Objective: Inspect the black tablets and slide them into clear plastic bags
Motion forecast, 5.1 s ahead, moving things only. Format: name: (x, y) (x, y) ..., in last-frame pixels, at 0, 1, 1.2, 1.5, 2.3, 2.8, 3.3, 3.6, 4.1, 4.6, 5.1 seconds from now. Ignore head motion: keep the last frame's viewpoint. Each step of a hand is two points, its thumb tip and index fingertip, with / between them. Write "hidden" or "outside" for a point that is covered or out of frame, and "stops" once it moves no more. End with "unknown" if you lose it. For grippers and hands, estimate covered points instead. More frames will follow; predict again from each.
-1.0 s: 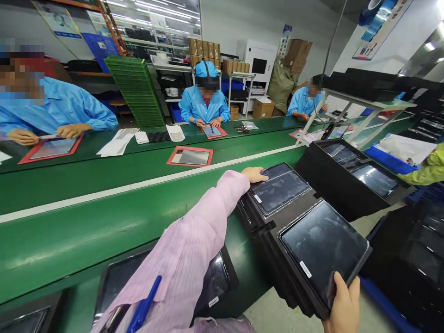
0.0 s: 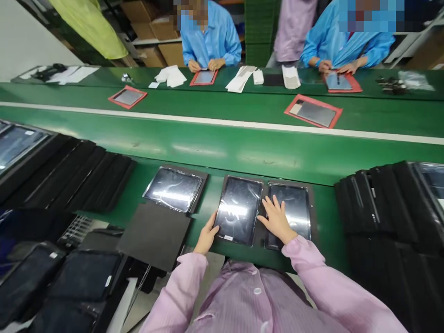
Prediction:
black tablet: (290, 215) (290, 215) (290, 215) (290, 215) (290, 215) (290, 215) (290, 215) (290, 215) (290, 215) (287, 217) (282, 222)
clear plastic film with label: (239, 210) (219, 190) (222, 190) (236, 211) (241, 206) (241, 206) (241, 206) (241, 206) (241, 206) (241, 206) (236, 211)
clear plastic film with label: (290, 215) (290, 215) (290, 215) (290, 215) (290, 215) (290, 215) (287, 216) (281, 253) (279, 215) (291, 218) (284, 223)
left hand: (216, 227)/(218, 213) (205, 201)/(203, 205) (193, 192)/(191, 199) (213, 229)/(212, 234) (260, 207)/(260, 193) (273, 253)/(275, 239) (267, 229)/(271, 217) (266, 227)/(266, 225) (258, 218)/(269, 207) (257, 238)/(272, 239) (239, 226)/(250, 219)
right hand: (260, 213)/(260, 202) (272, 220)/(271, 211) (276, 221)/(272, 218) (257, 201)/(255, 200) (281, 229)/(284, 222) (317, 226)/(313, 219) (297, 191)/(292, 194) (306, 260)/(302, 263) (291, 219)/(287, 200) (307, 207)/(307, 214) (293, 210)/(293, 212)

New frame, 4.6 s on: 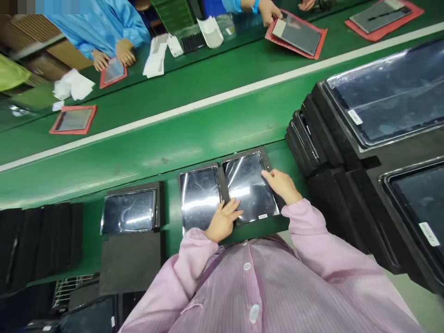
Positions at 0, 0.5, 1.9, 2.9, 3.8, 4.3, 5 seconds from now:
black tablet: (200, 197) (197, 204) (159, 242) (194, 206) (193, 222) (189, 224) (182, 223)
black tablet: (250, 188) (239, 197) (168, 229) hidden (199, 220) (196, 223) (191, 221)
clear plastic film with label: (200, 197) (195, 205) hidden (189, 208) hidden hidden hidden
clear plastic film with label: (250, 188) (236, 199) hidden hidden hidden hidden hidden
left hand: (228, 219)/(243, 213) (208, 216)/(217, 205) (149, 253)/(156, 226) (167, 195)/(182, 196) (186, 180)/(186, 169) (185, 181)/(186, 171) (184, 187)/(185, 170)
right hand: (262, 170)/(266, 177) (243, 181)/(246, 182) (181, 241)/(196, 219) (210, 214)/(212, 204) (184, 181)/(184, 170) (184, 182)/(183, 171) (184, 187)/(182, 172)

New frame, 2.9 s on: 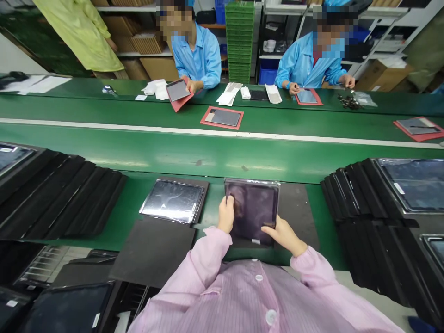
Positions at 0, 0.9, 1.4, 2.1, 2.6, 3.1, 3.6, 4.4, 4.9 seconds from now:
black tablet: (251, 213) (253, 224) (253, 222) (254, 217) (253, 218) (254, 220) (260, 222) (259, 205) (275, 229)
black tablet: hidden (258, 226) (257, 228) (257, 225) (257, 225) (257, 225) (265, 224) (264, 211) (279, 229)
left hand: (234, 196)/(237, 201) (251, 190)/(253, 181) (250, 190)/(251, 182) (253, 195)/(252, 182) (253, 198)/(253, 180) unknown
right hand: (261, 225)/(261, 217) (253, 190)/(251, 182) (253, 190)/(252, 182) (254, 194)/(252, 182) (253, 199)/(250, 181) (260, 217)/(255, 200) (258, 180)/(252, 178) (258, 185)/(256, 177) (281, 195)/(281, 167)

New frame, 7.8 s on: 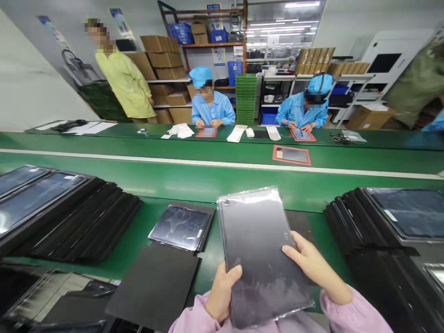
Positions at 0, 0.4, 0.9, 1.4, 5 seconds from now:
black tablet: (262, 261) (209, 244) (239, 246) (266, 238) hidden
black tablet: (264, 254) (312, 233) (303, 238) stops
black foam tray with foam cover: (166, 259) (166, 259) (166, 259) (166, 259) (166, 247)
black tablet: (180, 228) (180, 228) (180, 228) (180, 228) (187, 214)
clear plastic film: (264, 254) (307, 236) hidden hidden hidden
clear plastic film: hidden (210, 243) (239, 246) (210, 259) hidden
left hand: (240, 265)/(238, 259) (207, 253)/(202, 250) (225, 265)/(224, 256) (249, 269)/(253, 256) (138, 279)/(136, 280)
right hand: (283, 242)/(283, 233) (306, 234)/(303, 221) (273, 226)/(268, 231) (210, 330)/outside unknown

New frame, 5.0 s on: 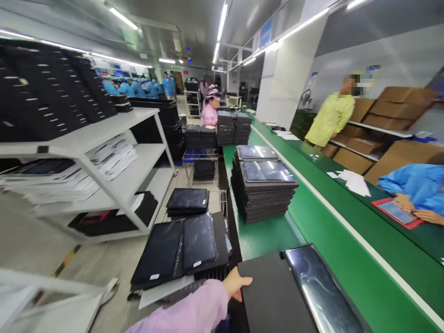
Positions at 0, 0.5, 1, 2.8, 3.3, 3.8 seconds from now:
black foam tray with foam cover: (288, 296) (308, 309) (311, 231) hidden hidden hidden
black tablet: (323, 291) (341, 290) (316, 181) hidden hidden hidden
left hand: (254, 281)/(249, 273) (258, 299)/(258, 289) (273, 228)/(277, 214) unknown

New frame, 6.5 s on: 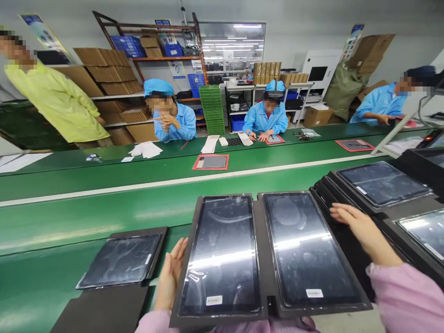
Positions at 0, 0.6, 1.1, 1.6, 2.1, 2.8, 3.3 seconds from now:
black foam tray: (265, 254) (271, 262) (263, 238) (273, 252) (268, 242) (263, 232) (257, 218)
black tablet: (222, 254) (232, 264) (228, 244) (236, 259) (229, 258) (231, 217) (233, 207)
black tablet: (309, 248) (309, 247) (304, 230) (299, 237) (297, 223) (307, 244) (296, 240)
clear plastic film with label: (222, 254) (231, 262) (215, 287) (223, 223) (226, 253) (231, 217) (233, 207)
clear plastic film with label: (309, 248) (309, 247) (304, 230) (299, 237) (297, 223) (309, 242) (299, 248)
left hand: (170, 246)/(185, 232) (200, 251)/(187, 228) (200, 248)/(196, 251) (209, 208)/(209, 196) (210, 205)/(206, 195) (281, 245)/(273, 213) (266, 220)/(254, 198)
right hand: (327, 200)/(321, 203) (245, 202)/(243, 211) (266, 279)/(253, 282) (241, 210)/(243, 220) (263, 318)/(246, 300) (306, 193)/(304, 202) (354, 251)/(337, 251)

